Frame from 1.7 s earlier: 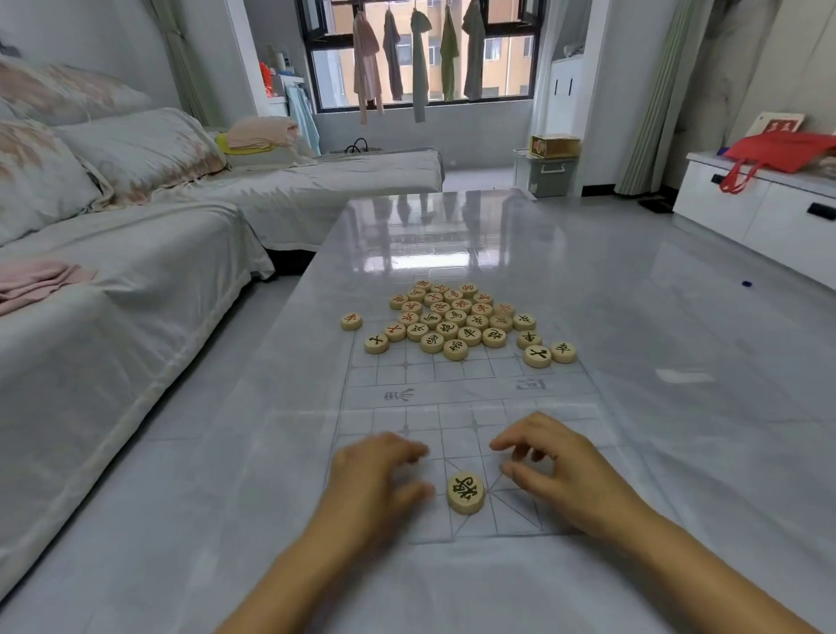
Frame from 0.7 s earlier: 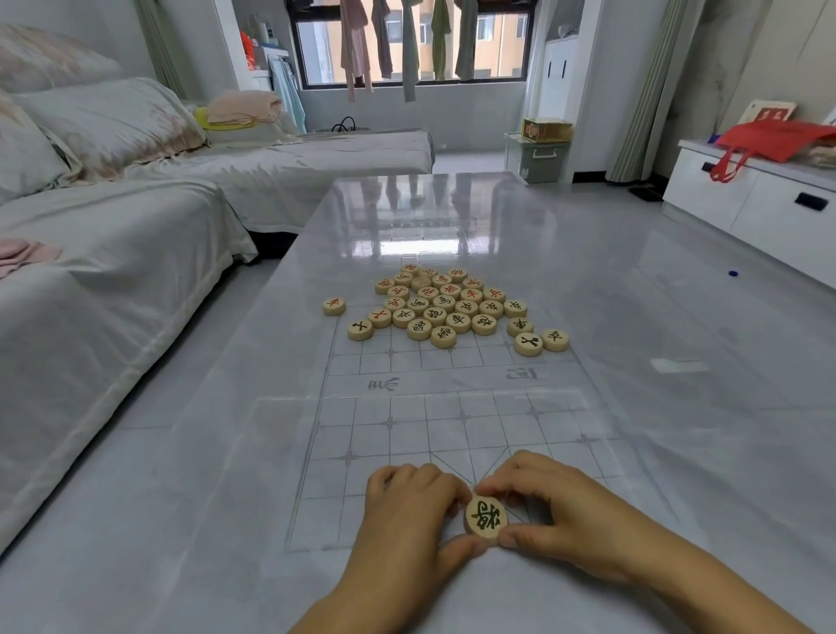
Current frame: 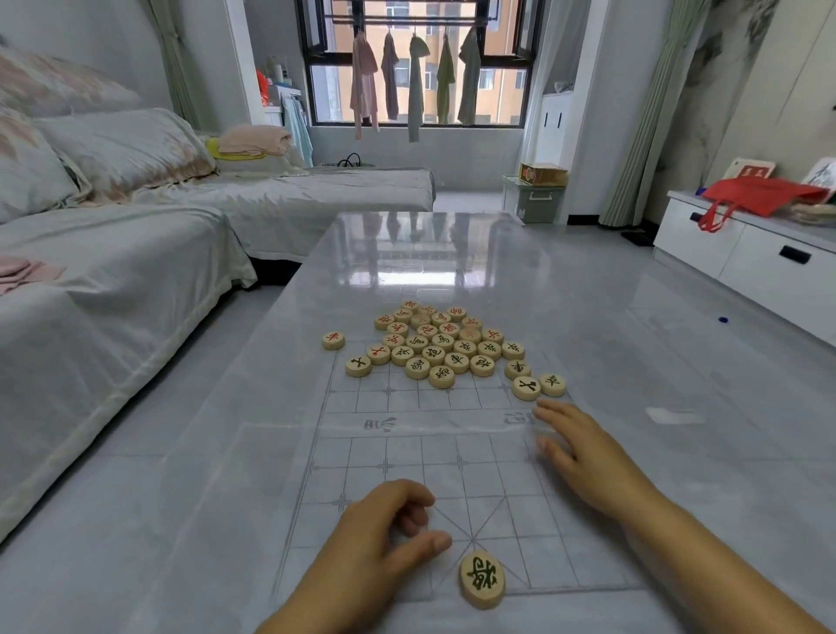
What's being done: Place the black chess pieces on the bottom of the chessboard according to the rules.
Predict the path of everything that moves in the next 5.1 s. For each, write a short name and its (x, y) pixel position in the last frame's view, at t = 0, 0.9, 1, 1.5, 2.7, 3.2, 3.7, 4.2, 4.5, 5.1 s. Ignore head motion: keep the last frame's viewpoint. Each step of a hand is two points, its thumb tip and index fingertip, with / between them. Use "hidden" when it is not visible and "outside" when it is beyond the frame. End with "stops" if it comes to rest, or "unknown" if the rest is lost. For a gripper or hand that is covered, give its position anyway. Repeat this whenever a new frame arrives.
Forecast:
black advisor piece (士): (525, 387) (551, 510) (555, 523) (552, 533) (546, 571) (536, 577) stops
black advisor piece (士): (358, 366) (358, 366) (358, 366) (358, 366) (407, 574) (425, 584) (431, 583) stops
left hand: (456, 538)/(444, 507) (431, 527)/(432, 502) (431, 528)/(432, 501) (407, 465)/(410, 457) (416, 612)/(408, 547) (435, 629)/(423, 563) (446, 631)/(434, 571) (450, 632)/(436, 555) (426, 580)/(414, 525) (420, 378)/(424, 350)
right hand: (536, 433)/(525, 400) (530, 517)/(535, 515) (532, 526)/(532, 517) (528, 548)/(533, 505) (539, 600)/(532, 550) (526, 606)/(525, 559) (525, 605)/(522, 559) (527, 603)/(520, 552) (570, 532)/(543, 495) (540, 463)/(525, 436)

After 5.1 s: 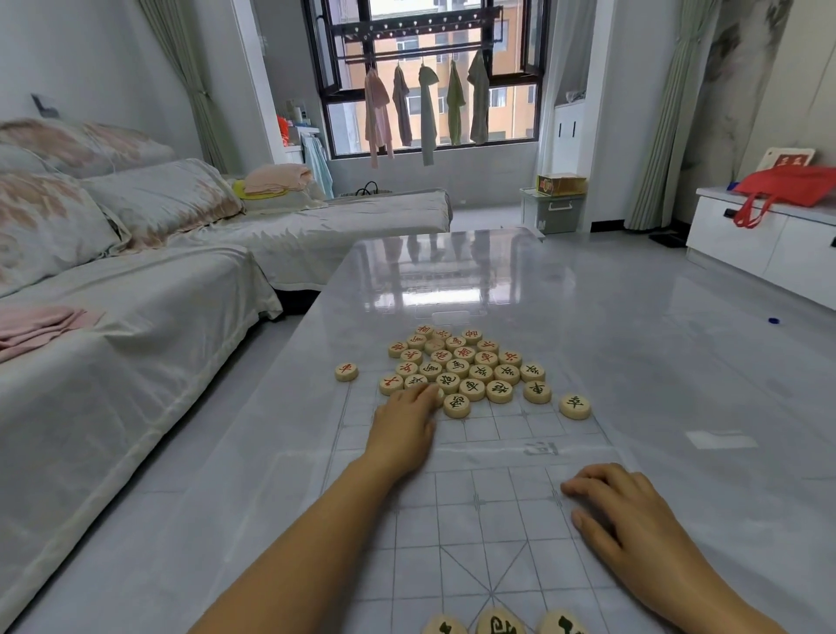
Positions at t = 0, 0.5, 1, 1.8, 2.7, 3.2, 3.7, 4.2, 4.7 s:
black elephant piece (象): (434, 395) (421, 472) (391, 556) (375, 580) (363, 631) outside outside stops
black elephant piece (象): (456, 405) (456, 405) (456, 405) (504, 465) (602, 584) outside stops
left hand: (432, 408)/(436, 378) (434, 481)/(434, 456) (408, 598)/(406, 506) (410, 599)/(388, 548) outside/(375, 600) outside/(394, 581) outside/(389, 603) outside/(387, 617) outside/(394, 625)
right hand: (564, 501)/(546, 470) (564, 503)/(548, 470) (566, 510)/(549, 479) (526, 489)/(502, 456) (588, 617)/(575, 563) outside/(603, 591) outside/(604, 614) outside/(597, 607) outside/(600, 613)

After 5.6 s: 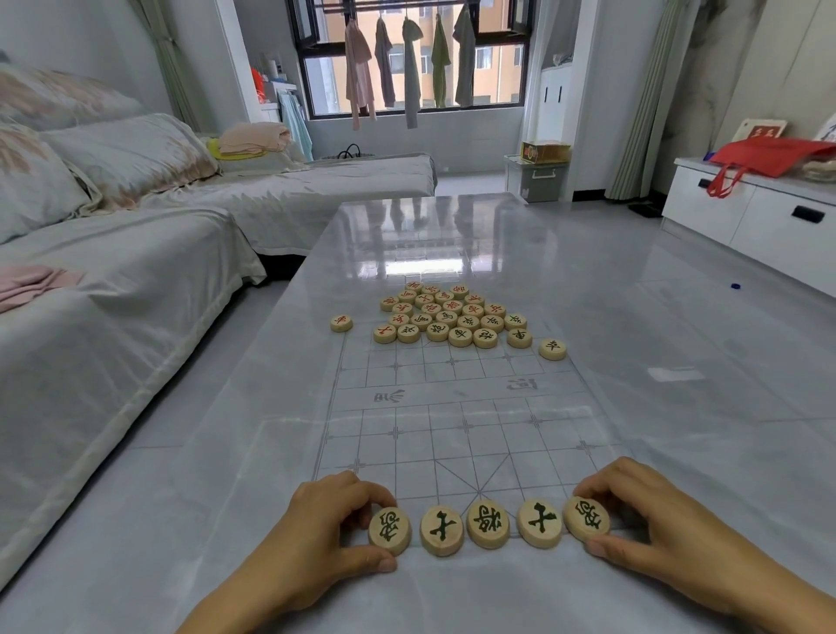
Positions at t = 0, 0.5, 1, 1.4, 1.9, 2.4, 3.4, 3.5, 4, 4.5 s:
black horse piece (馬): (422, 320) (422, 320) (422, 320) (422, 320) (422, 320) hidden hidden hidden (472, 458) (339, 488)
black horse piece (馬): (447, 318) (447, 318) (447, 318) (447, 318) (447, 318) (447, 318) (448, 422) (475, 449) (511, 463) (588, 454)
black cannon piece (炮): (438, 331) (438, 331) (438, 331) (438, 331) (438, 331) (438, 331) (465, 402) stops
left hand: (398, 567)/(401, 512) (401, 554)/(400, 494) (389, 515)/(392, 488) (358, 479)/(388, 437) (385, 401)/(391, 386) (424, 330)/(438, 303) (426, 433)/(455, 399) (449, 454)/(483, 419) (480, 467)/(476, 425) (347, 497)/(360, 458)
right hand: (585, 563)/(567, 492) (596, 544)/(567, 485) (621, 467)/(565, 457) (572, 438)/(562, 405) (568, 411)/(559, 393) (564, 392)/(552, 372) (555, 410)/(553, 381) (555, 413)/(551, 384) (496, 470)/(484, 430) (566, 460)/(557, 418)

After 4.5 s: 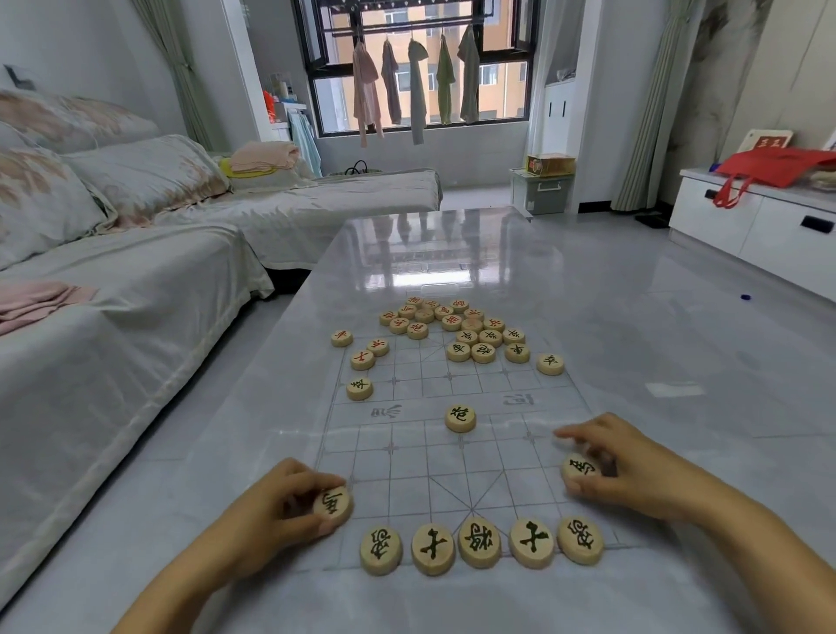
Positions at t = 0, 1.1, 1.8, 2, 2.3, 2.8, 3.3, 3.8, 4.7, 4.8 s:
black horse piece (馬): (332, 503) (326, 552) stops
black horse piece (馬): (581, 471) (630, 520) (624, 533) stops
black chariot piece (車): (517, 352) (517, 352) (517, 352) (517, 352) (517, 352) (517, 352) (517, 352) (517, 352) (558, 431) (574, 440)
left hand: (339, 512)/(353, 473) (331, 595)/(344, 502) (335, 571)/(336, 526) (336, 569)/(336, 525) (337, 572)/(339, 526) (339, 605)/(340, 526) (323, 580)/(334, 512) (329, 475)/(331, 463) (335, 457)/(336, 439) (350, 432)/(355, 418)
right hand: (559, 477)/(550, 434) (622, 563)/(623, 510) (655, 591)/(602, 494) (637, 586)/(601, 501) (649, 602)/(601, 498) (645, 602)/(599, 495) (656, 566)/(605, 497) (574, 419)/(562, 390) (578, 441)/(535, 411) (595, 445)/(551, 421)

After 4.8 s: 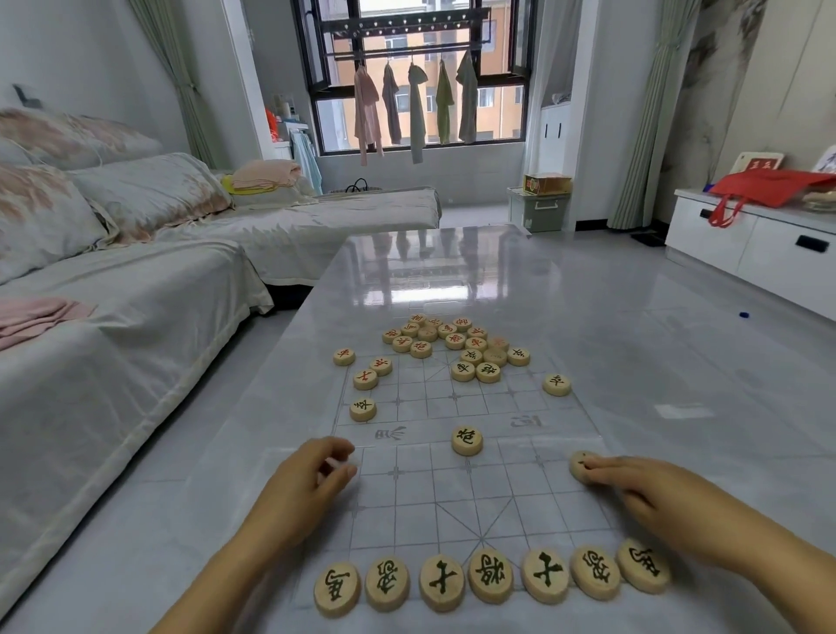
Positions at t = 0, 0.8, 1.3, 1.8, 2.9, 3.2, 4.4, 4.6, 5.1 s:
black chariot piece (車): (585, 465) (615, 461) (669, 520) (672, 520) (698, 571) (702, 584) (703, 581) stops
black chariot piece (車): (462, 370) (370, 468) (281, 563) (283, 563) (281, 584) stops
left hand: (354, 457)/(360, 442) (412, 414)/(430, 400) (276, 549)/(299, 506) (295, 586)/(292, 545) (280, 618)/(282, 571) (290, 621)/(298, 555) outside/(297, 538) stops
right hand: (608, 471)/(561, 446) (634, 465)/(593, 449) (665, 533)/(647, 518) (660, 547)/(651, 502) (695, 601)/(664, 552) outside/(668, 526) outside/(666, 533) outside/(666, 532) outside/(666, 523)

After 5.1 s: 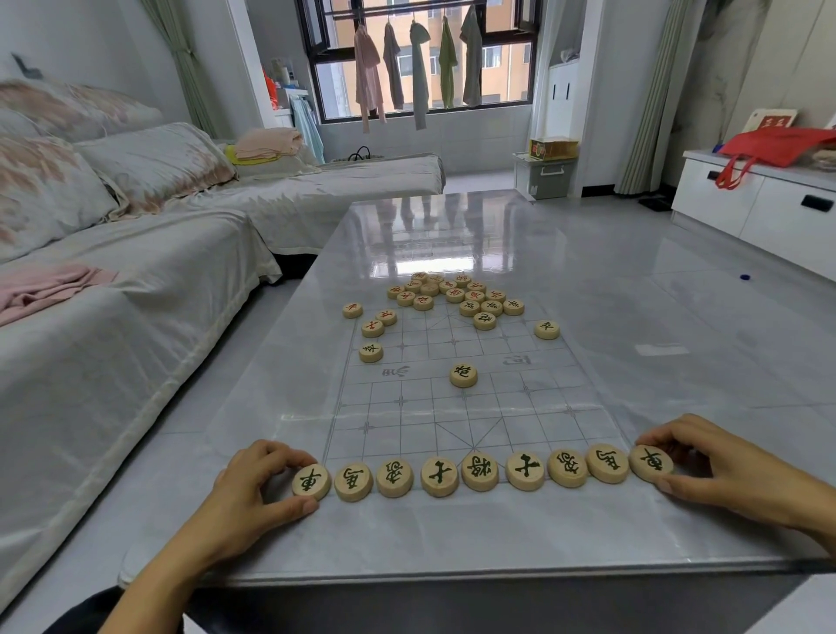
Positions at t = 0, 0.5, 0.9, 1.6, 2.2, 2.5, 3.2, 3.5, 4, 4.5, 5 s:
black cannon piece (炮): (464, 375) (464, 375) (464, 375) (468, 373) (555, 396) (560, 391) (575, 395) (572, 396) (571, 400) stops
black cannon piece (炮): (485, 320) (485, 320) (485, 320) (485, 320) (485, 320) (460, 341) (380, 409) (377, 410) (365, 413) stops
left hand: (314, 507)/(320, 445) (320, 516)/(320, 440) (326, 476)/(315, 455) (318, 417)/(320, 412) (435, 359)/(441, 338) (485, 335)/(496, 311) (362, 414)/(392, 403) (367, 408)/(367, 378) (386, 419)/(362, 402) (370, 428)/(361, 404) (367, 427)/(375, 397)
right hand: (676, 493)/(628, 426) (676, 492)/(628, 428) (642, 439)/(634, 425) (482, 374)/(459, 363) (551, 392)/(543, 388) (545, 386)/(547, 372) (561, 395)/(566, 380) (567, 407)/(563, 376) (563, 415)/(564, 391) (568, 413)/(558, 388) (565, 415)/(566, 392)

